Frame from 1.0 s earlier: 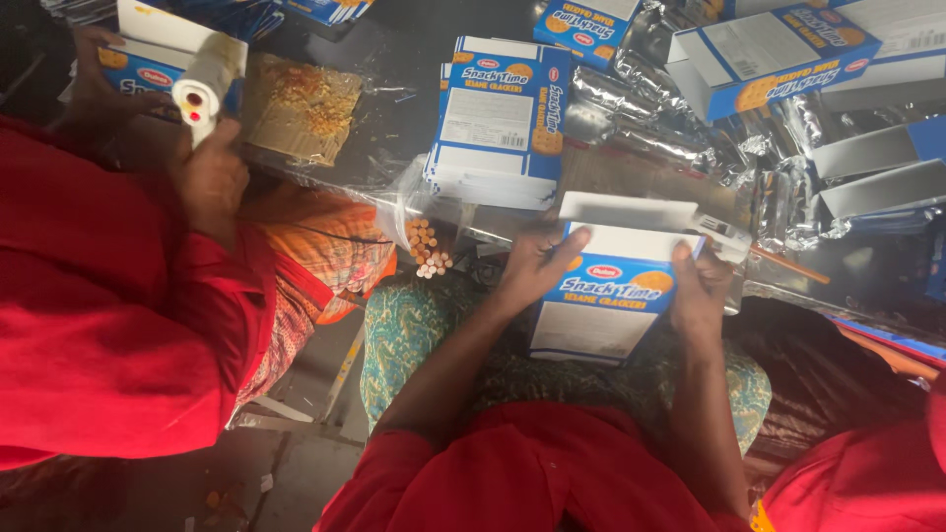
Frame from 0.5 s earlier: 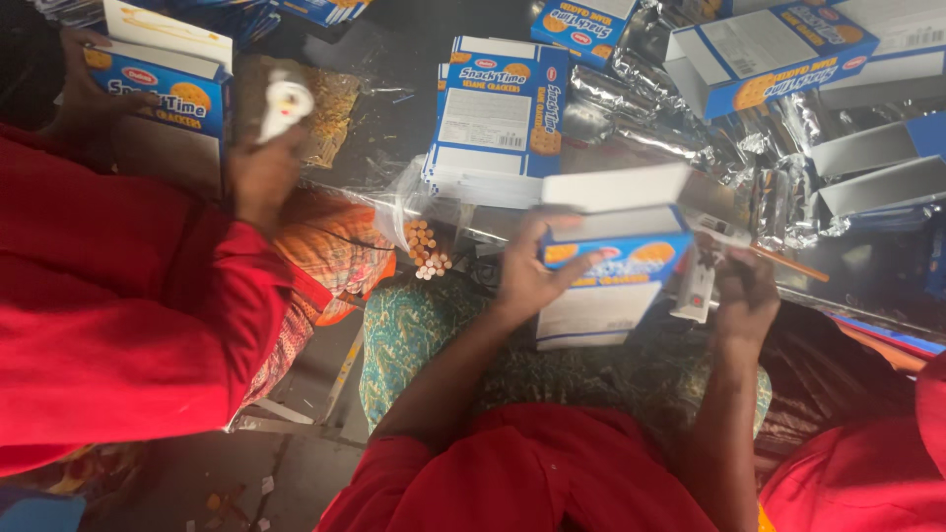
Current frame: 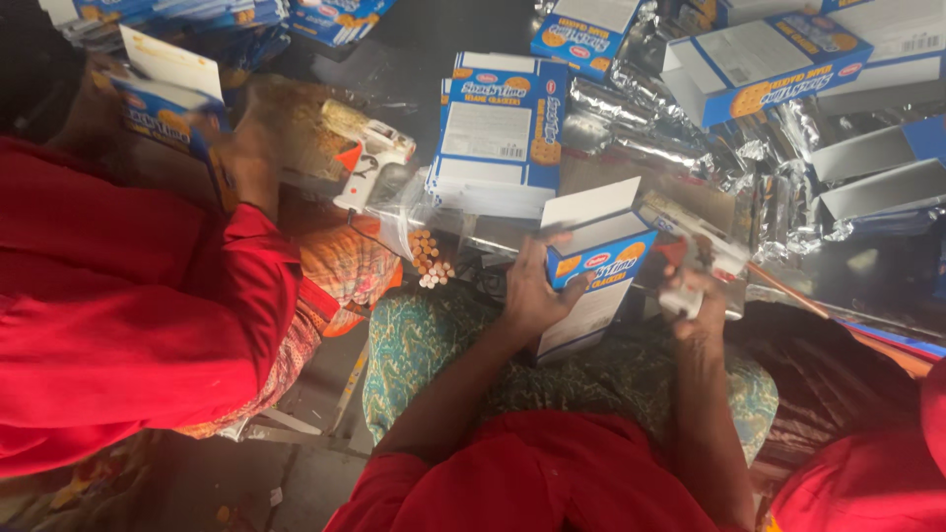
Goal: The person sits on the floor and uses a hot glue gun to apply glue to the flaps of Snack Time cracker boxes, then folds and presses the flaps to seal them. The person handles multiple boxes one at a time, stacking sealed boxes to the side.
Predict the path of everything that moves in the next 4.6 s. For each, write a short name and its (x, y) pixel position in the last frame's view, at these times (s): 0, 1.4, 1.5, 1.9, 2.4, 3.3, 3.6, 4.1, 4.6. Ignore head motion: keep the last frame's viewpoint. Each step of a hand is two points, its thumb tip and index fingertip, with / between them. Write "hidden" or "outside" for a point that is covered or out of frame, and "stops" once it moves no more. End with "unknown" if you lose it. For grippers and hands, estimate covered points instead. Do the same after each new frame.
blue Snack Time cracker box: (594, 275) (592, 273) (592, 275) (597, 294) (639, 278) hidden hidden hidden hidden
blue Snack Time cracker box: (500, 133) (500, 133) (500, 133) (500, 133) (500, 133) (607, 215) (602, 226) (613, 277) (630, 306)
left hand: (589, 275)/(561, 235) (590, 281)/(564, 246) (585, 277)/(563, 247) (574, 273)/(543, 250) (562, 217)/(575, 188) (561, 232)/(547, 205) (582, 240)/(574, 241) (581, 250)/(557, 205) (621, 301)/(614, 260)
right hand: (693, 271)/(688, 237) (678, 278)/(692, 256) (677, 260)/(689, 241) (671, 273)/(691, 230) (720, 261)/(731, 233) (637, 269)/(647, 236) (612, 274)/(630, 240) (650, 292)/(669, 252) (699, 280)/(714, 272)

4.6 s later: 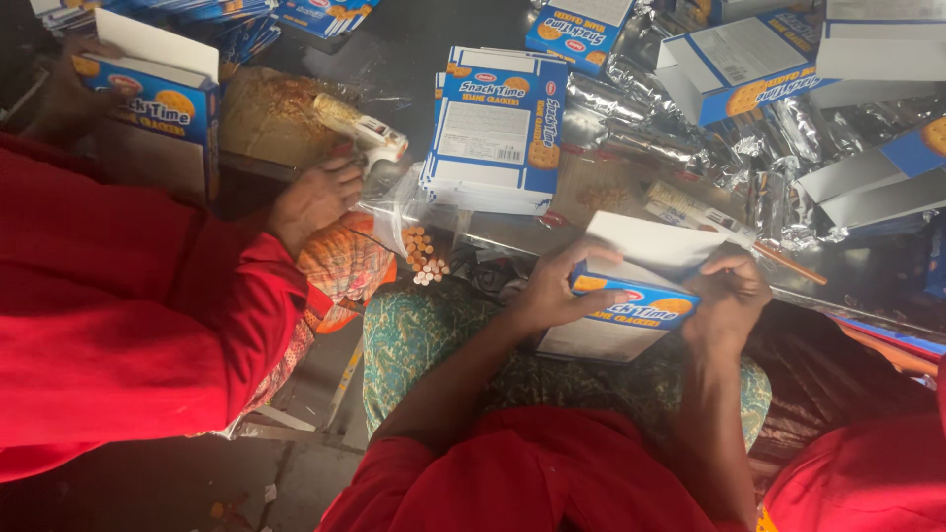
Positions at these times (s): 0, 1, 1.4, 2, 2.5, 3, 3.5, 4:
blue Snack Time cracker box: (627, 296) (589, 258) (582, 255) (586, 258) (578, 270) (603, 286) hidden hidden
white hot glue gun: (707, 220) (742, 226) (664, 277) (689, 281) (701, 217) stops
left hand: (617, 290)/(611, 249) (586, 266)/(558, 226) (592, 274)/(564, 235) (593, 278)/(567, 236) (563, 259)/(531, 234) (567, 274)/(603, 245) (506, 260)/(508, 243) (441, 279)/(444, 265)
right hand: (696, 268)/(711, 260) (690, 297)/(701, 245) (621, 322)/(640, 286) (647, 316)/(660, 286) (682, 240)/(704, 231) (647, 270)/(649, 246) (590, 240)/(597, 220) (562, 251)/(578, 250)

